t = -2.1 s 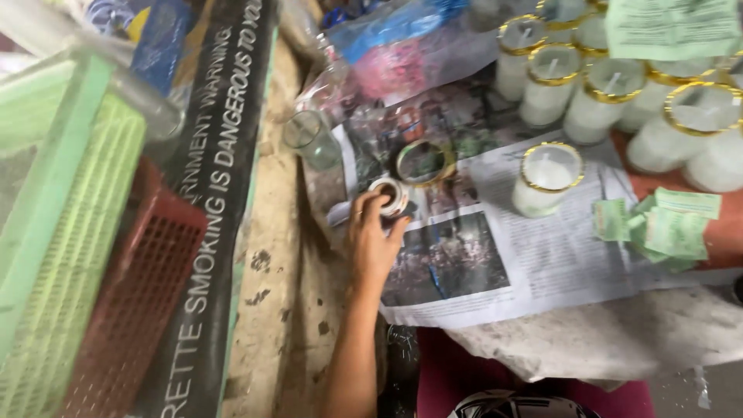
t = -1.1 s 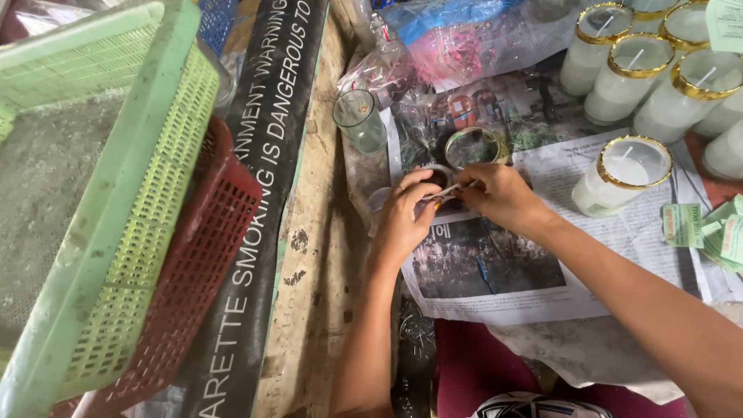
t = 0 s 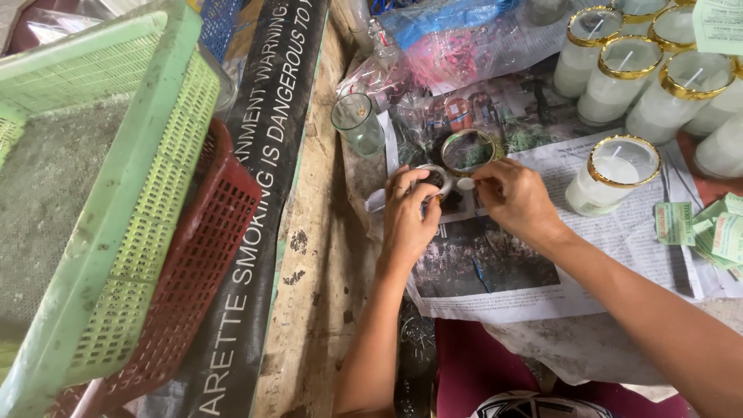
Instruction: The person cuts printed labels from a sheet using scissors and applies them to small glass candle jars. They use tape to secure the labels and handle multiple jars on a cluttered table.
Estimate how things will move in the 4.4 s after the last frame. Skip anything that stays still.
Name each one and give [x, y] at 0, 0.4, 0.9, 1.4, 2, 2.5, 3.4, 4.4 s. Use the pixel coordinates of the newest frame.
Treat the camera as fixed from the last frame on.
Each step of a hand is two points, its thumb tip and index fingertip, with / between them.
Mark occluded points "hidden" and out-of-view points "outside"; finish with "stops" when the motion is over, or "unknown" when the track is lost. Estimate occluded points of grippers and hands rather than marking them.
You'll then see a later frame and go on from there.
gold-rimmed glass candle jar: [612, 176] [612, 176] [612, 176] [617, 167] [589, 180] [589, 178] [618, 158] [544, 66]
gold-rimmed glass candle jar: [584, 50] [584, 50] [584, 50] [584, 50] [584, 50] [584, 50] [584, 50] [568, 52]
small round picture sticker: [466, 183] [481, 205] [512, 225] outside [608, 174] [603, 176] hidden [534, 84]
left hand: [436, 199]/[437, 194] [475, 213]/[480, 211] [505, 233]/[498, 229] [615, 192]/[591, 130] [570, 154]/[588, 148] [573, 155]/[587, 145] [630, 178]/[604, 140] [561, 63]/[588, 1]
right hand: [481, 183]/[471, 179] [496, 211]/[487, 214] [531, 232]/[527, 216] outside [622, 173]/[623, 191] [607, 178]/[614, 189] [600, 197]/[627, 148] [583, 196]/[591, 166]

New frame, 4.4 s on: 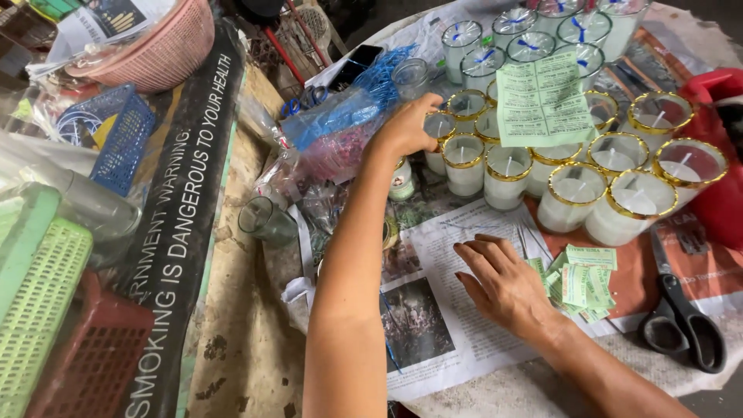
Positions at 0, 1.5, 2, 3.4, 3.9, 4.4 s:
gold-rimmed glass candle jar: [439, 139] [462, 251] [468, 217] [450, 218] stops
small green printed label: hidden hidden [484, 238] [460, 237] stops
left hand: [434, 150]/[443, 101] [472, 279]/[457, 236] [458, 223]/[455, 198] [456, 243]/[435, 208] stops
right hand: [461, 270]/[459, 244] [621, 274]/[614, 266] [502, 238]/[509, 239] unknown

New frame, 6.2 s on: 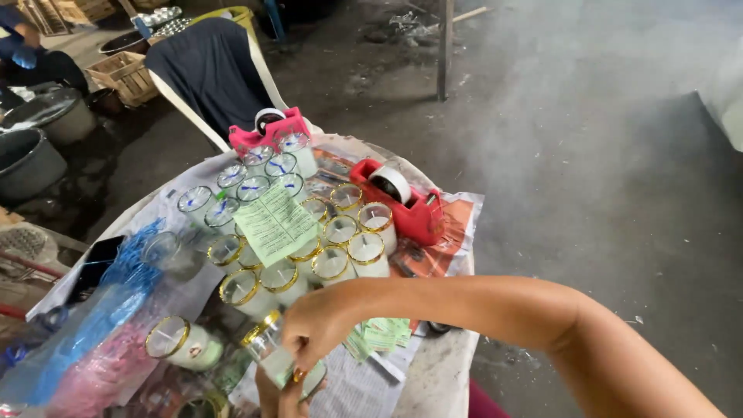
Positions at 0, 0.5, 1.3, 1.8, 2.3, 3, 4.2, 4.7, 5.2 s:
small green printed label: [300, 374] [309, 361] [303, 362] [300, 361] [309, 365] [300, 365] hidden hidden [309, 359]
right hand: [304, 364]/[323, 348] [311, 343]/[330, 336] [309, 345]/[316, 352] [319, 344]/[325, 344] [317, 347]/[322, 345] [319, 348]/[329, 350] [439, 215]/[421, 201] outside [323, 328]/[311, 322]

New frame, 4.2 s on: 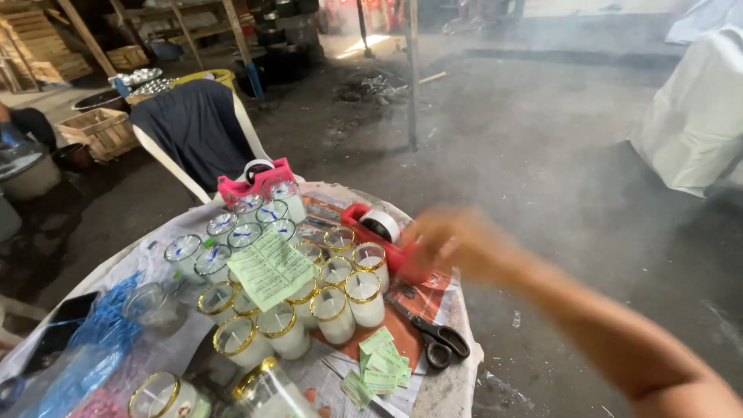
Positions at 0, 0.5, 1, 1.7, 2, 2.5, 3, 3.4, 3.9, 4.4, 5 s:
gold-rimmed glass candle jar: hidden hidden [273, 399] [283, 407] [280, 417] [275, 414] [282, 403] outside outside outside [279, 409]
small green printed label: hidden hidden [296, 416] outside outside outside outside outside outside outside hidden
strip of clear tape: hidden hidden hidden hidden hidden hidden [435, 274] outside outside hidden hidden
right hand: [423, 255]/[405, 244] [689, 98]/[672, 94] [314, 378]/[300, 373] [408, 288]/[396, 281] [429, 232]/[427, 232] [416, 236]/[415, 237] [430, 267]/[422, 266] outside outside outside/[260, 404] outside/[262, 381]

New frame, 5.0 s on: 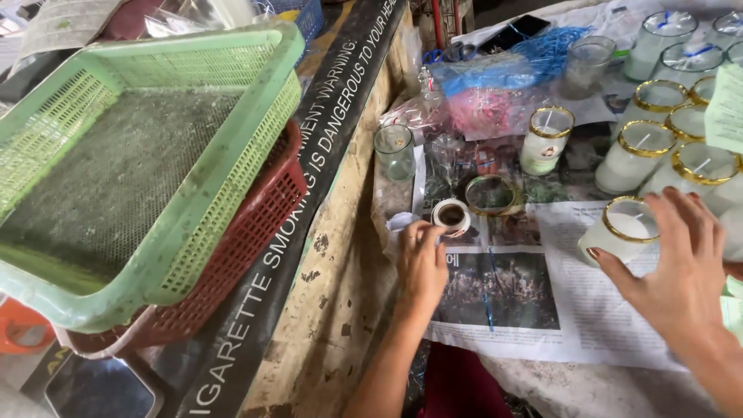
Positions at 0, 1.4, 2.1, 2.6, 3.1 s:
small green printed label: hidden hidden hidden [604, 250] [612, 267]
small round picture sticker: hidden [492, 210] [565, 246] outside [633, 240]
left hand: [442, 244]/[444, 232] [458, 222]/[458, 214] [554, 251]/[554, 253] [615, 233]/[618, 193] [604, 208]/[632, 219]
right hand: [596, 248]/[637, 199] [503, 214]/[499, 210] [583, 256]/[574, 245] outside [646, 243]/[637, 261]

